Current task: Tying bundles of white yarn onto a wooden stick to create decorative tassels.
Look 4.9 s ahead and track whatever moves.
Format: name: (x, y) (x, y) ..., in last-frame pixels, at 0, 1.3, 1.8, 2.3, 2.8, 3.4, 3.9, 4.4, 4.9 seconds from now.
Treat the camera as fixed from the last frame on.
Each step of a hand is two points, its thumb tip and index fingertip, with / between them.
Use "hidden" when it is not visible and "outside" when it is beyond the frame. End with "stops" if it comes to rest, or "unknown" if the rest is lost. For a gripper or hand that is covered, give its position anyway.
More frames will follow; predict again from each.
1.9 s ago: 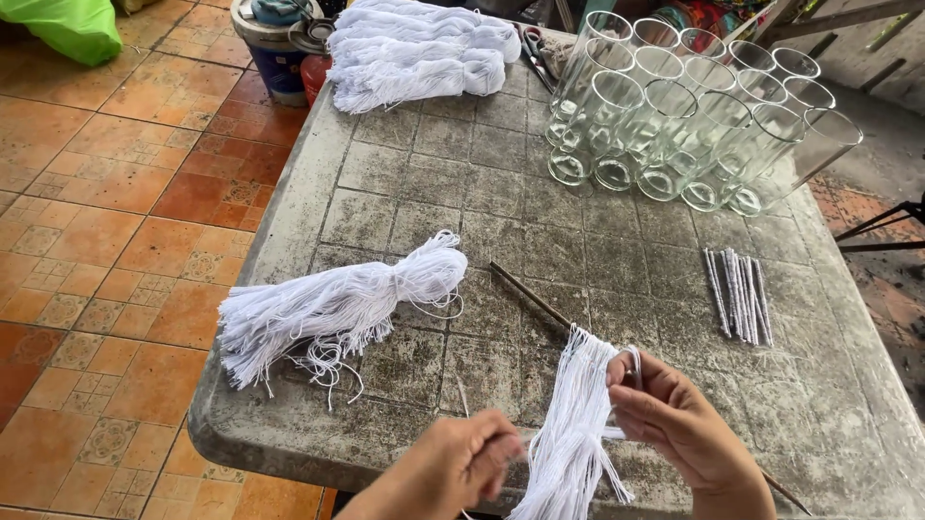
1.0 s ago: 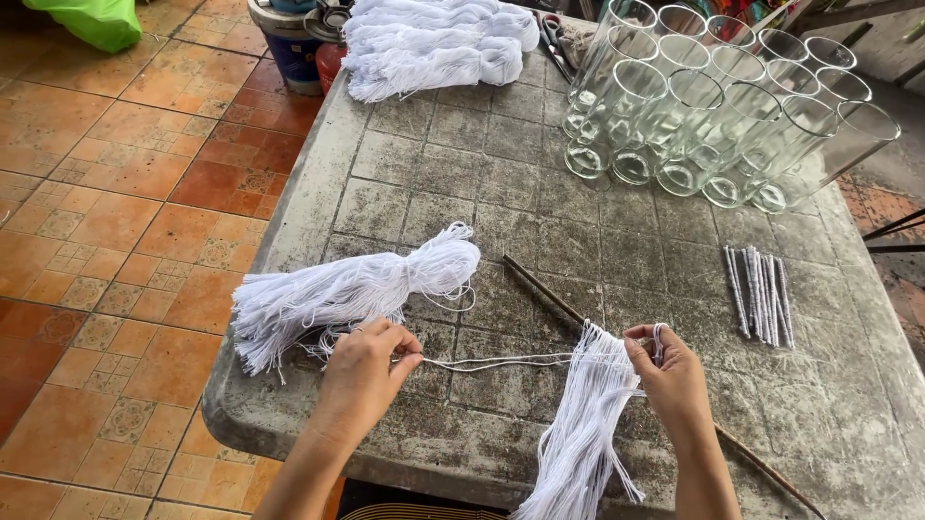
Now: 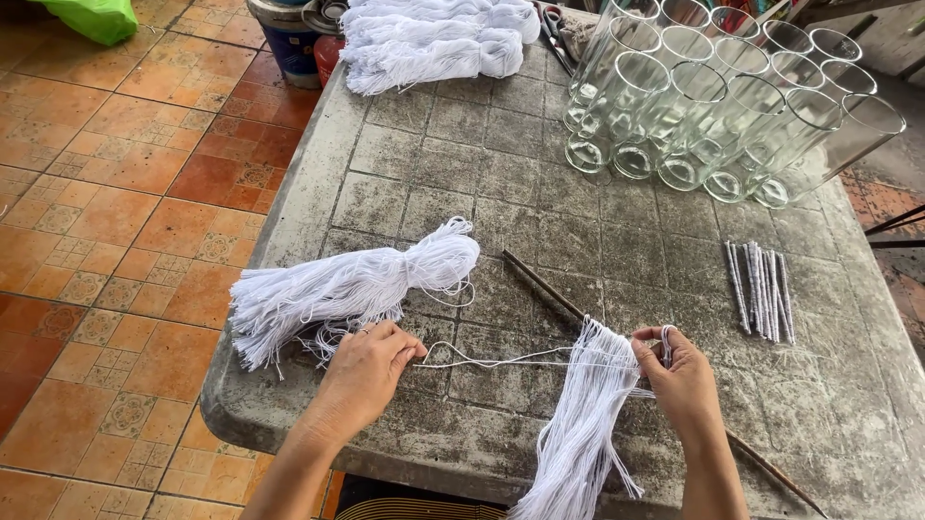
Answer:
bunch of folded white yarn strands: (666, 347) (588, 354) (753, 368) (535, 339) (567, 371) (563, 356) (560, 369) (551, 369) (559, 378)
single white yarn strand: (499, 360) (553, 382) (561, 344) (510, 363) (463, 390) (547, 382) hidden hidden hidden
left hand: (415, 355)/(423, 356) (554, 409)/(565, 364) (443, 352)/(441, 349) (496, 397)/(494, 401) (527, 386)/(529, 376) (548, 395)/(542, 386) (547, 384)/(540, 386) (524, 365)/(524, 377) (515, 360)/(520, 370)
right hand: (637, 346)/(632, 344) (569, 373)/(572, 362) (731, 351)/(738, 341) (522, 365)/(528, 358) (548, 395)/(550, 394) (547, 377)/(544, 368) (549, 384)/(547, 379) (550, 372)/(557, 388) (547, 389)/(541, 383)

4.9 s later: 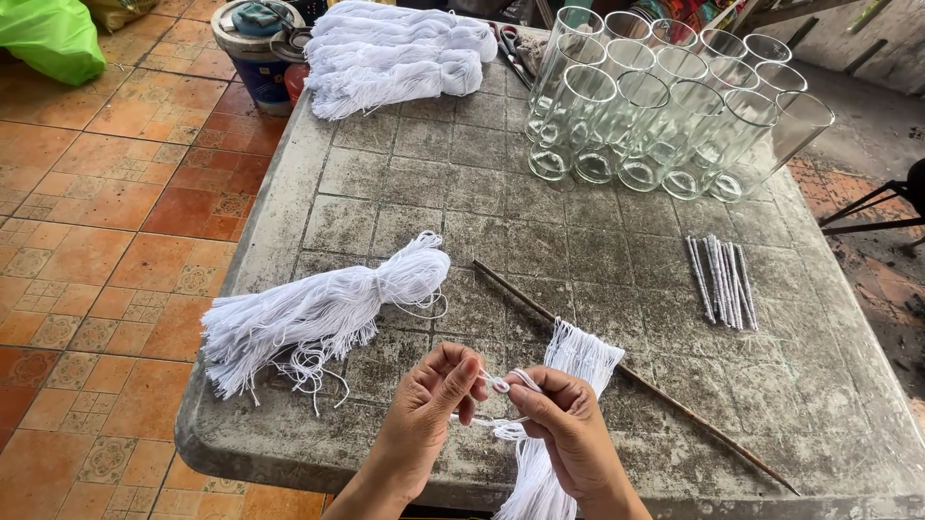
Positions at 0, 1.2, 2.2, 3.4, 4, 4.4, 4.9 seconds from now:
bunch of folded white yarn strands: (520, 380) (512, 362) (484, 335) (555, 308) (616, 317) (618, 321) (628, 330)
single white yarn strand: hidden hidden hidden (515, 349) (479, 364) (486, 365) (485, 383)
left hand: (474, 365)/(480, 375) (496, 386)/(486, 368) (385, 329)/(388, 330) (499, 373)/(523, 346) (383, 372)/(386, 353) (408, 378)/(398, 367) (395, 385)/(388, 385)
right hand: (512, 392)/(506, 387) (534, 348)/(509, 358) (481, 292)/(478, 294) (537, 339)/(532, 329) (596, 338)/(598, 329) (598, 342)/(599, 337) (606, 344)/(618, 329)

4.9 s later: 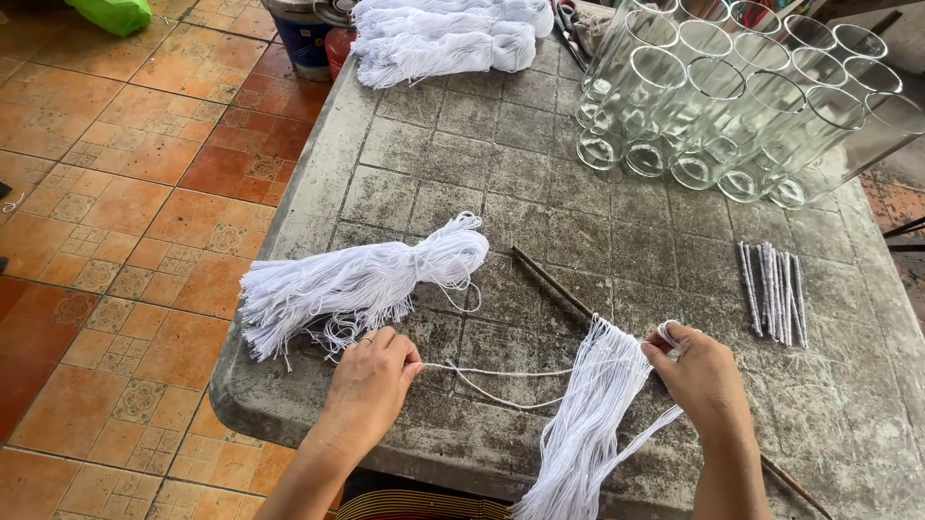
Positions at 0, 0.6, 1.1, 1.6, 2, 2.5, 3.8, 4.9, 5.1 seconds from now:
bunch of folded white yarn strands: (669, 337) (490, 356) (513, 356) (515, 369) (530, 366) (698, 327) (514, 341) (563, 355) (578, 350)
single white yarn strand: (513, 376) (462, 360) (484, 378) (477, 377) (486, 364) (536, 333) (489, 347) (486, 355) (530, 380)
left hand: (422, 368)/(415, 368) (447, 356)/(440, 357) (469, 396)/(472, 387) (473, 371)/(473, 359) (488, 387)/(495, 349) (414, 357)/(429, 375) (473, 348)/(473, 335) (515, 376)/(507, 345) (522, 420)/(516, 431)
right hand: (645, 349)/(658, 334) (462, 386)/(481, 377) (487, 375)/(487, 378) (479, 392)/(484, 385) (498, 381)/(497, 372) (661, 311)/(678, 318) (485, 366)/(490, 363) (533, 375)/(528, 365) (547, 365)/(550, 357)

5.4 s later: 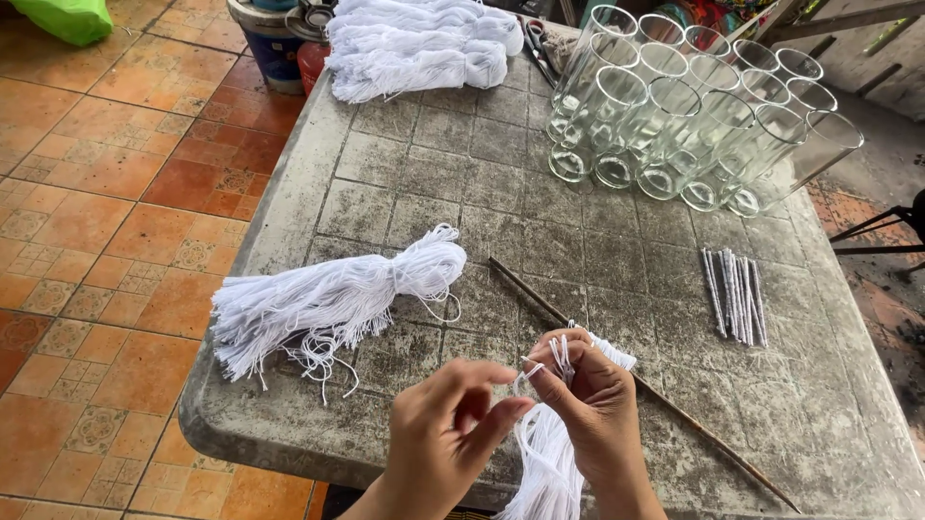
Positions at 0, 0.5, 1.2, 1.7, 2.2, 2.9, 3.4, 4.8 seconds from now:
bunch of folded white yarn strands: (561, 357) (541, 365) (531, 361) (528, 365) (527, 364) (546, 384) (538, 368) (510, 402)
left hand: (522, 407)/(506, 390) (507, 381)/(517, 371) (511, 387)/(508, 379) (506, 383)/(502, 379) (490, 375)/(489, 375) (487, 368)/(478, 362) (493, 371)/(486, 363) (490, 368)/(490, 350)
right hand: (532, 374)/(535, 364) (524, 383)/(522, 376) (522, 369)/(529, 382) (520, 371)/(528, 387) (519, 370)/(523, 385) (607, 350)/(604, 375) (510, 384)/(510, 391) (508, 395)/(499, 410)

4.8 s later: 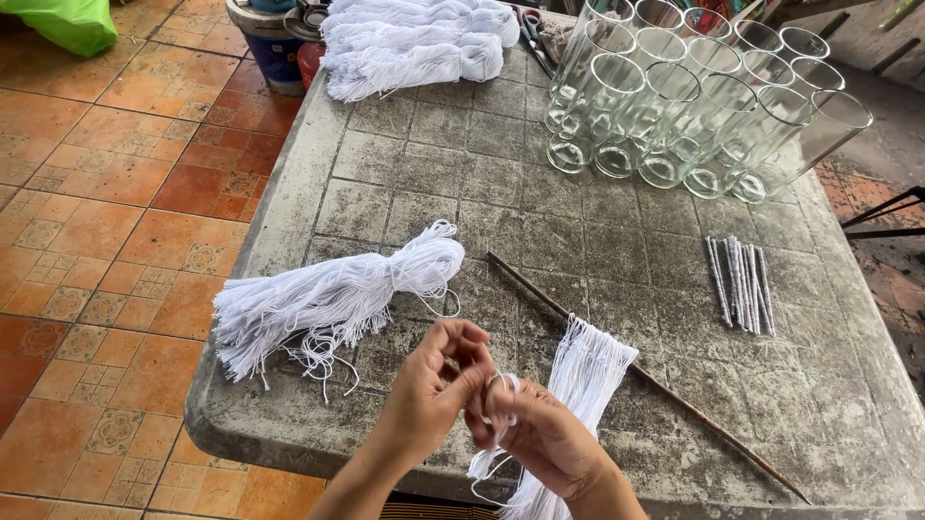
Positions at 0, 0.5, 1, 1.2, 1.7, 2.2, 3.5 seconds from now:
bunch of folded white yarn strands: (502, 400) (527, 368) (481, 380) (454, 297) (600, 388) (597, 328) (614, 342)
single white yarn strand: hidden hidden (431, 305) (419, 294) (464, 344) (540, 380) (482, 375)
left hand: (482, 366)/(481, 348) (485, 397)/(488, 413) (407, 307)/(418, 304) (396, 295)/(408, 288) (387, 297)/(397, 276) (527, 381)/(551, 361) (404, 391)/(400, 384)
right hand: (499, 393)/(490, 408) (579, 334)/(506, 309) (449, 325)/(454, 318) (422, 320)/(434, 310) (557, 410)/(563, 420) (546, 355)/(557, 357) (569, 356)/(573, 336)

